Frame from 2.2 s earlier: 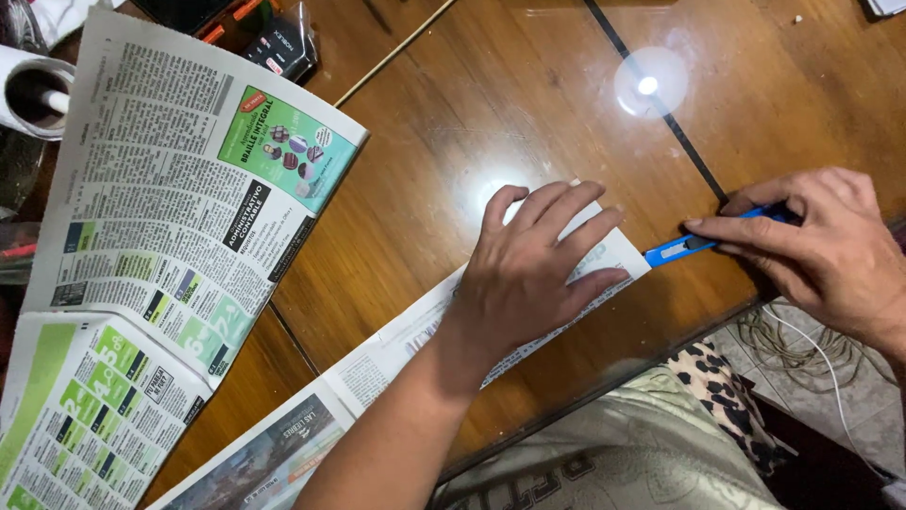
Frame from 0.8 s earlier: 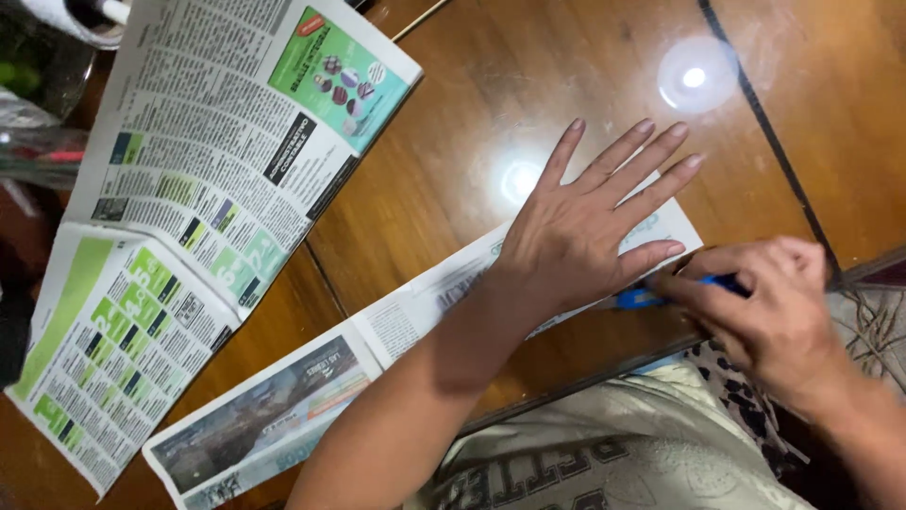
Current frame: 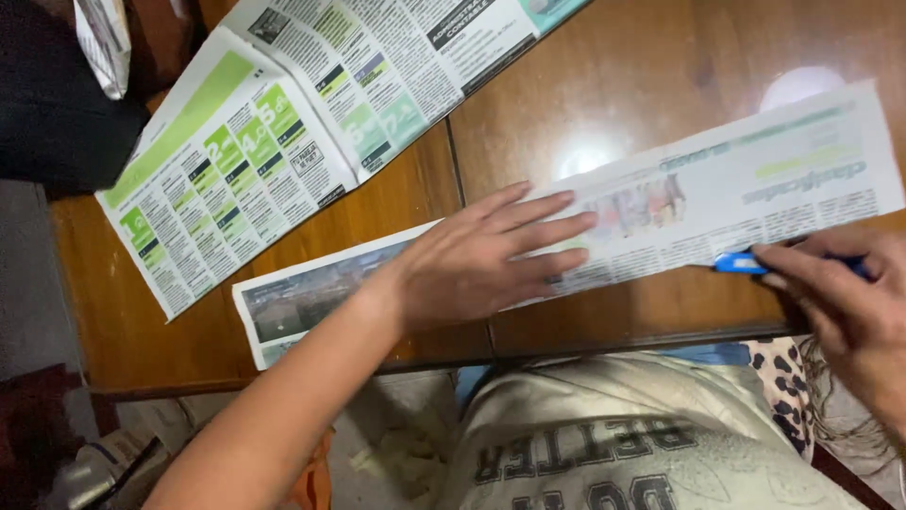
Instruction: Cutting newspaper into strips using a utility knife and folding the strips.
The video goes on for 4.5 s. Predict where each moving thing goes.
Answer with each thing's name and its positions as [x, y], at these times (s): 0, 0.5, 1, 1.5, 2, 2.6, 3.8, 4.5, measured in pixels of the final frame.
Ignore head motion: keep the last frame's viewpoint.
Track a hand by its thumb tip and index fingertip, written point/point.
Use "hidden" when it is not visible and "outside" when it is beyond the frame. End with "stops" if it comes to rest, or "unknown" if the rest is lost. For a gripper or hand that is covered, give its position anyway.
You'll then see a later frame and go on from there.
blue utility knife: [757, 264] [785, 249] [679, 282] [622, 304] [596, 320] [769, 281] [829, 276] [616, 298]
narrow newspaper strip with landscape photo: [531, 238] [538, 239] [549, 233] [623, 216] [679, 203] [699, 196] [712, 198] [727, 182]
left hand: [554, 284]/[592, 253] [563, 284]/[606, 249] [585, 272]/[631, 236] [666, 247]/[721, 209] [731, 227]/[783, 187] [636, 299]/[626, 221] [599, 249]/[631, 224] [607, 233]/[656, 206]
right hand: [773, 278]/[766, 248] [808, 262]/[796, 234] [687, 291]/[680, 266] [640, 315]/[624, 288] [617, 331]/[600, 308] [778, 290]/[775, 264] [845, 295]/[847, 261] [624, 305]/[618, 282]

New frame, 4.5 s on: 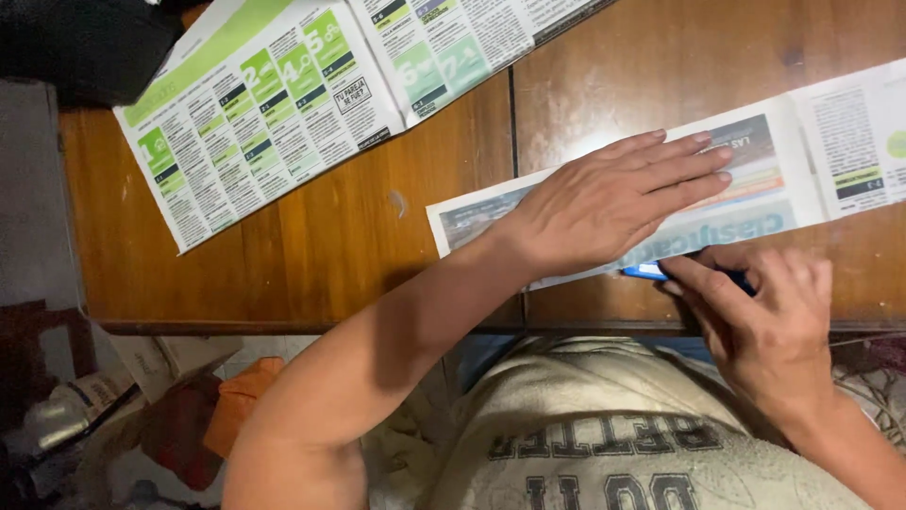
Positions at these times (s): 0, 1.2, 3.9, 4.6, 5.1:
blue utility knife: [665, 272] [569, 296] hidden hidden hidden
narrow newspaper strip with landscape photo: [810, 159] [673, 186] [561, 228] stops
newspaper sheet with green classifieds: [375, 54] [375, 54] [566, 399] [562, 420] [558, 417]
left hand: [665, 205]/[724, 179] [587, 256]/[631, 221] [620, 505]/[624, 473] outside/[536, 492] [491, 508]/[520, 493]
right hand: [672, 281]/[671, 255] [590, 301]/[572, 280] [768, 447]/[781, 371] outside/[633, 507] outside

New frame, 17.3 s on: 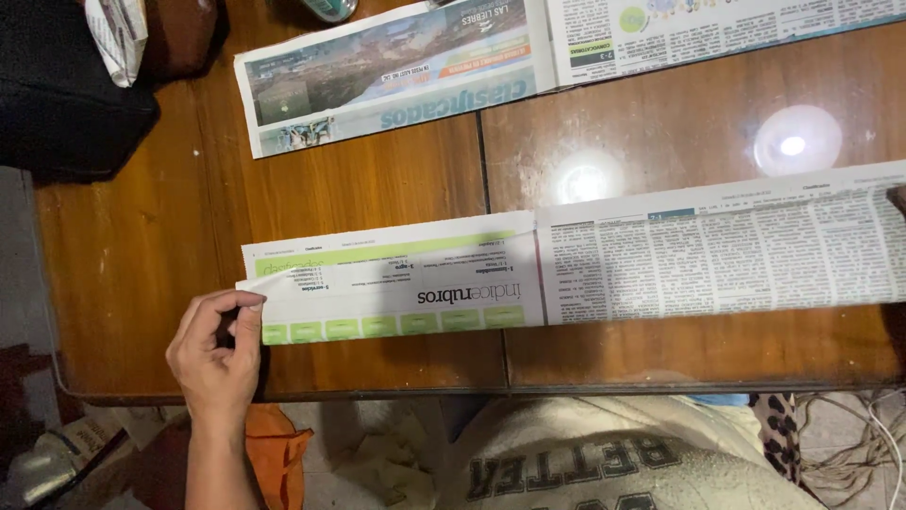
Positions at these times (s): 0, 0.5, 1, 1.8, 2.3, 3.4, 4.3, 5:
newspaper sheet with green classifieds: [566, 266] [570, 272] [568, 270] [576, 269] [599, 261] [651, 236] [659, 235] [650, 238]
left hand: [247, 303]/[257, 303] [256, 293]/[267, 289] [262, 303]/[278, 278] [644, 290]/[642, 226] [675, 274]/[675, 211] [737, 195]/[777, 169] [730, 198]/[784, 178] [714, 188]/[785, 172]

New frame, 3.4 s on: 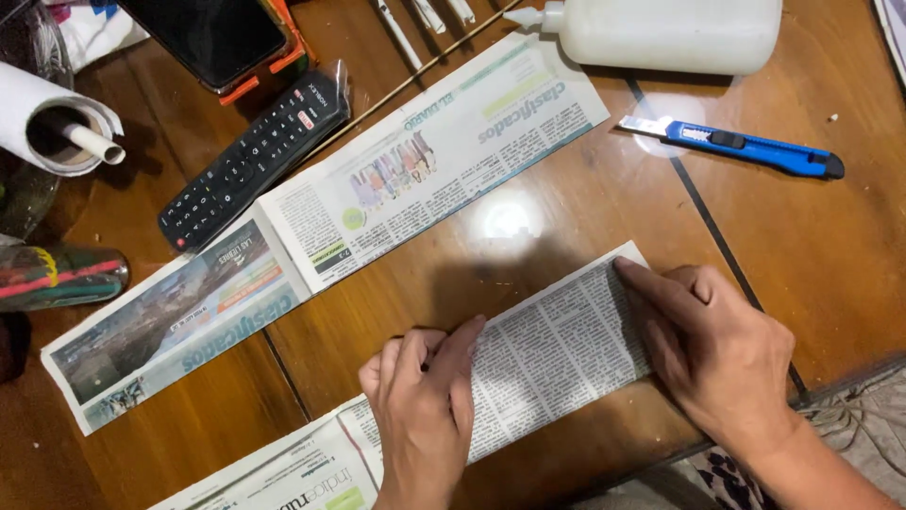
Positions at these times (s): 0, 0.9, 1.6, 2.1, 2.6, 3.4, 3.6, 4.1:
newspaper sheet with green classifieds: [389, 432] [394, 430] [392, 431] [387, 429] [383, 421] [371, 426] stops
left hand: [461, 352]/[482, 320] [452, 361]/[490, 326] [442, 351]/[485, 323] [449, 365]/[480, 331] [441, 351]/[457, 328] [448, 335]/[451, 335] stops
right hand: [645, 303]/[627, 265] [648, 299]/[629, 260] [654, 298]/[631, 257] [638, 291]/[629, 259] [638, 286]/[630, 257] stops

